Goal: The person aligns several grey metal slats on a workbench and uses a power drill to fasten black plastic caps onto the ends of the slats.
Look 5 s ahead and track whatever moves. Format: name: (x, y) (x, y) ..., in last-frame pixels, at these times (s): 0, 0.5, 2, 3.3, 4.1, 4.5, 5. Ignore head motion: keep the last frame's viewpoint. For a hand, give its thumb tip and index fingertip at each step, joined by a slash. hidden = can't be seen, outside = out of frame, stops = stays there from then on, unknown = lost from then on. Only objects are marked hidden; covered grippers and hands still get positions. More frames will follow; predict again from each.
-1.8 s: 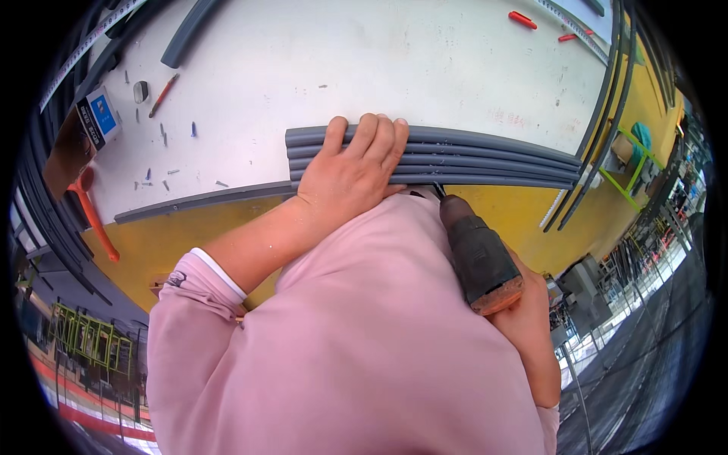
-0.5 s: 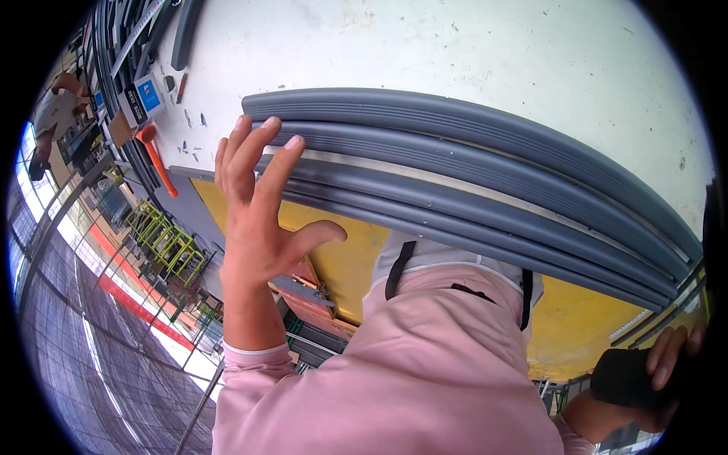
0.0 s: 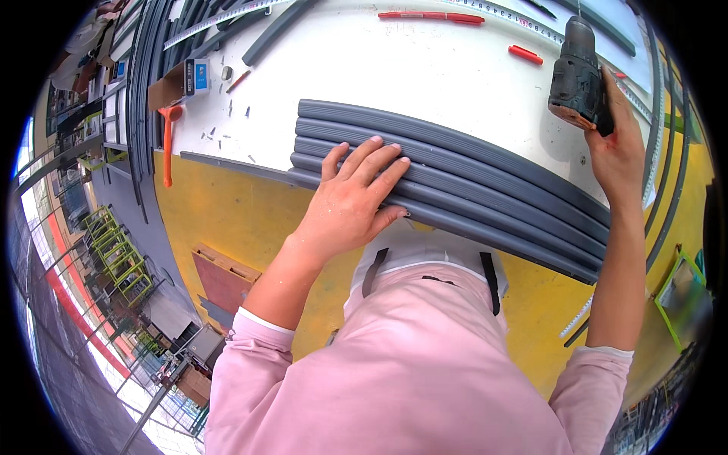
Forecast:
black cordless drill: (578, 82) (565, 68) (565, 68) (560, 216) (539, 236) (466, 245) (268, 191)
bunch of long grey slats: (455, 176) (460, 178) (464, 186) (444, 166) stops
red screwdriver bit: (238, 82) (238, 82) (238, 82) (238, 82) (238, 82) (228, 90) (213, 105)
thin metal drill bit: (579, 8) outside outside (513, 71) hidden hidden hidden
left hand: (398, 213)/(406, 164) (412, 209)/(414, 167) (392, 196)/(392, 154) (560, 82)/(581, 87) outside (262, 77)/(264, 70) (218, 93)/(239, 72)
right hand: (592, 115)/(603, 69) (556, 138)/(556, 100) (498, 226)/(512, 192) (516, 242)/(541, 219) (500, 252)/(529, 226) (423, 263)/(453, 230) (269, 208)/(252, 162)

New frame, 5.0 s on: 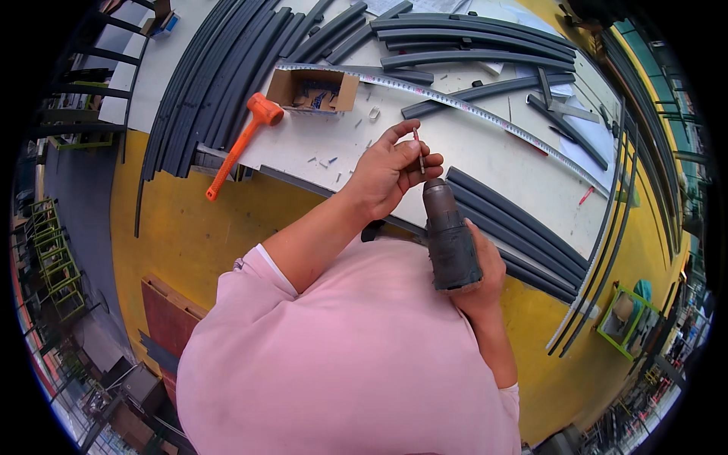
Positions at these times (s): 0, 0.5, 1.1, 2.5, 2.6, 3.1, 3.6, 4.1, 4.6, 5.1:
black cordless drill: (450, 241) (440, 245) (442, 253) (443, 254) (443, 253) (446, 246) (473, 247) (470, 247) (467, 245) (473, 239)
red screwdriver bit: (419, 151) (414, 167) (424, 181) (436, 165) (435, 165) (451, 176) (462, 185) (461, 185) (457, 186) (463, 184)
small cardboard screw box: (313, 90) (313, 90) (313, 90) (313, 90) (313, 90) (313, 90) (333, 91) (332, 90) (319, 113) (311, 113)
left hand: (417, 141)/(417, 127) (414, 153)/(415, 141) (421, 156)/(428, 145) (448, 165)/(457, 171) (451, 166)/(457, 176) (456, 167)/(456, 173) (320, 90)/(317, 88) (319, 87)/(319, 87) (315, 96)/(313, 94) (352, 64)/(354, 63)
right hand: (442, 254)/(468, 219) (430, 258)/(456, 223) (435, 265)/(461, 231) (444, 259)/(467, 230) (444, 258)/(467, 229) (445, 257)/(468, 226) (456, 273)/(480, 242) (450, 270)/(480, 240) (452, 267)/(479, 237) (455, 262)/(482, 233)

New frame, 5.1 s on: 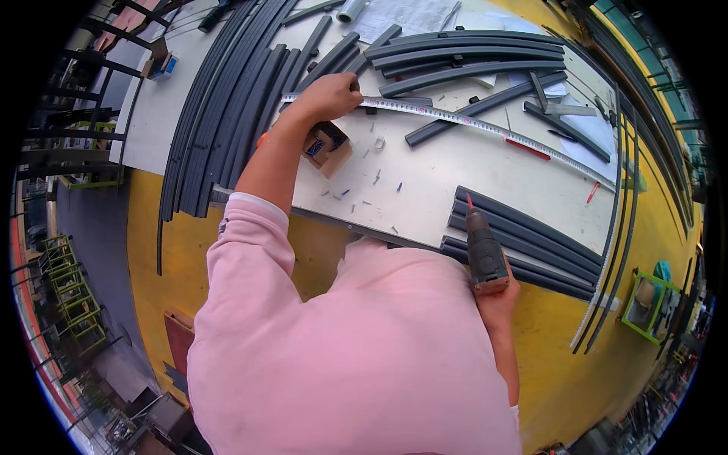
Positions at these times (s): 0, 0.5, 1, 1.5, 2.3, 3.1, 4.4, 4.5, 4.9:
black cordless drill: (486, 253) (487, 243) (489, 243) (478, 240) (492, 258) (517, 300) (601, 258) (587, 218) (570, 181)
red screwdriver bit: (470, 201) (472, 196) (469, 196) (464, 192) (487, 210) (530, 251) (616, 226) (603, 187) hidden
long white measuring tape strip: (466, 121) (462, 131) (470, 143) (470, 143) (488, 142) (580, 137) (633, 250) stops
short grey slat: (398, 101) (398, 101) (378, 115) (308, 87) (323, 71) hidden hidden hidden hidden
left hand: (350, 96)/(352, 95) (345, 109)/(343, 107) (354, 118)/(355, 115) (313, 80)/(301, 75) (420, 141)/(414, 127) (591, 146)/(571, 145) (508, 293)/(508, 287) (464, 310)/(463, 305) (405, 369)/(406, 368)
right hand: (470, 277)/(493, 246) (476, 269)/(497, 240) (478, 268)/(497, 238) (469, 265)/(493, 234) (481, 279)/(508, 251) (498, 316)/(529, 299) (597, 278)/(611, 254) (593, 237)/(600, 213) (582, 200)/(586, 175)

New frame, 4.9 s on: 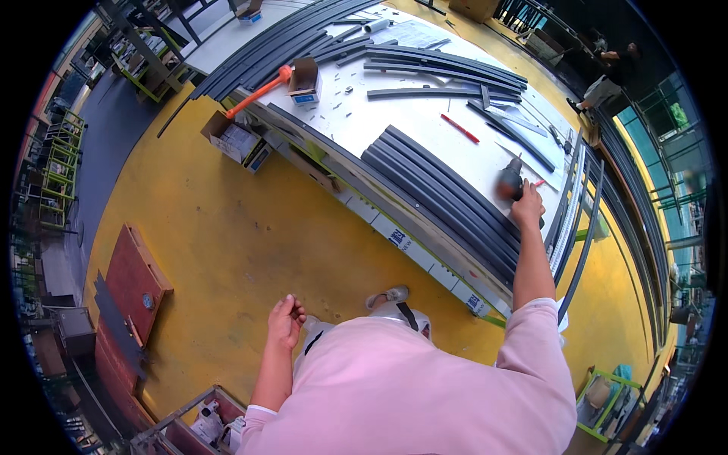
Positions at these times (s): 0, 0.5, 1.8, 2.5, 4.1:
left hand: (293, 295)/(294, 296) (222, 322)/(230, 322) (120, 451)/(122, 448) outside outside
right hand: (522, 202)/(528, 179) (369, 293)/(366, 289) (143, 335)/(145, 333) (188, 431)/(191, 430) (161, 400)/(164, 401)

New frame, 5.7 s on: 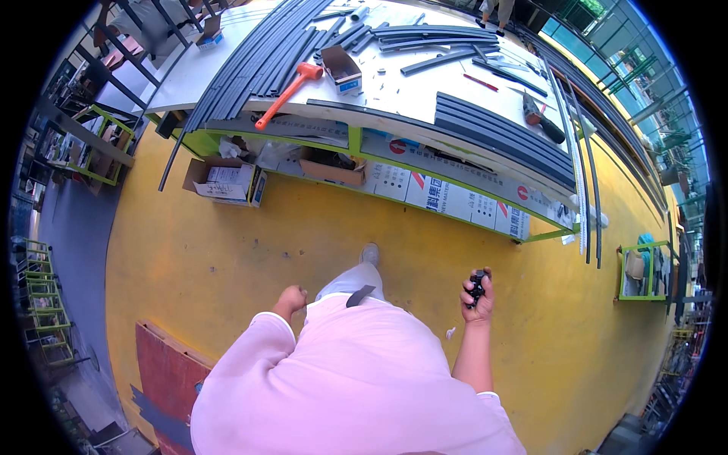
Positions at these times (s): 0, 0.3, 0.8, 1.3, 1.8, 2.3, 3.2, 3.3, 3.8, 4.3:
black cordless drill: (538, 117) (538, 117) (538, 117) (538, 117) (538, 117) (530, 120) (526, 125) (519, 123) (499, 117) (488, 113)
red screwdriver bit: hidden hidden hidden hidden (526, 84) (528, 93) (497, 85) (487, 83) (460, 79) (456, 73)
handful of black plastic caps: (477, 288) (517, 174) (487, 118) (459, 77) (465, 81) stops
single black plastic cap: hidden hidden hidden hidden hidden hidden (475, 96) (469, 94) (452, 85) (444, 94)
left hand: (305, 292)/(301, 295) (412, 124)/(401, 130) (486, 21)/(476, 15) (393, 14)/(384, 20) (418, 92)/(415, 92) (476, 94)/(470, 91) (470, 85)/(482, 96) (465, 83)/(477, 92) (445, 75)/(455, 84) (444, 86)/(448, 94)
right hand: (485, 279)/(487, 269) (522, 169)/(519, 161) (474, 88)/(469, 85) (456, 86)/(452, 79) (485, 97)/(485, 81) (542, 135)/(535, 113) (525, 141)/(525, 126) (520, 140)/(518, 122) (500, 134)/(498, 115) (491, 125)/(487, 103)

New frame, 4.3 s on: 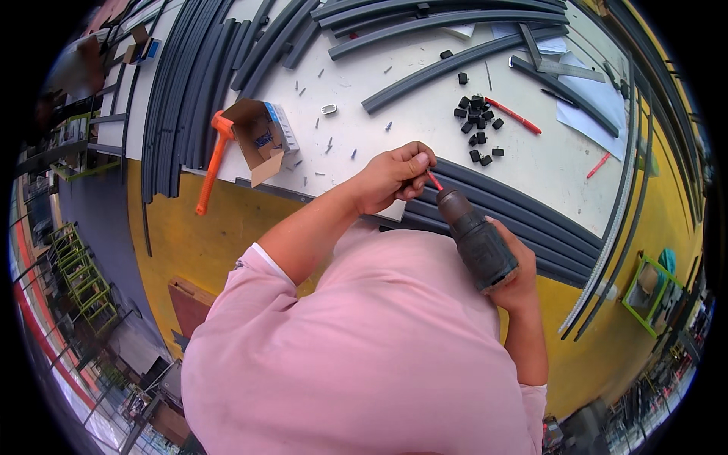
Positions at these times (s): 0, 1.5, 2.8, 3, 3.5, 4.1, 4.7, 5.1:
black cordless drill: (478, 241) (496, 239) (472, 234) (456, 236) (421, 243) (427, 234) (416, 226) (439, 227)
red screwdriver bit: (435, 181) (474, 178) (425, 166) (413, 170) (401, 182) (377, 172) (360, 167) (400, 164)
single black plastic cap: (423, 168) hidden (413, 152) (401, 155) (365, 166) (369, 160) (357, 154) (343, 126)
left hand: (425, 152)/(431, 165) (407, 127)/(406, 122) (412, 135)/(425, 148) (400, 141)/(410, 154) (369, 154)/(375, 167) (370, 150)/(379, 162) (357, 140)/(362, 146) (348, 129)/(343, 126)
right hand: (473, 259)/(487, 217) (483, 261)/(505, 224) (465, 252)/(483, 209) (458, 251)/(466, 208) (440, 251)/(436, 215) (443, 243)/(435, 205) (431, 235)/(426, 196) (450, 240)/(452, 200)

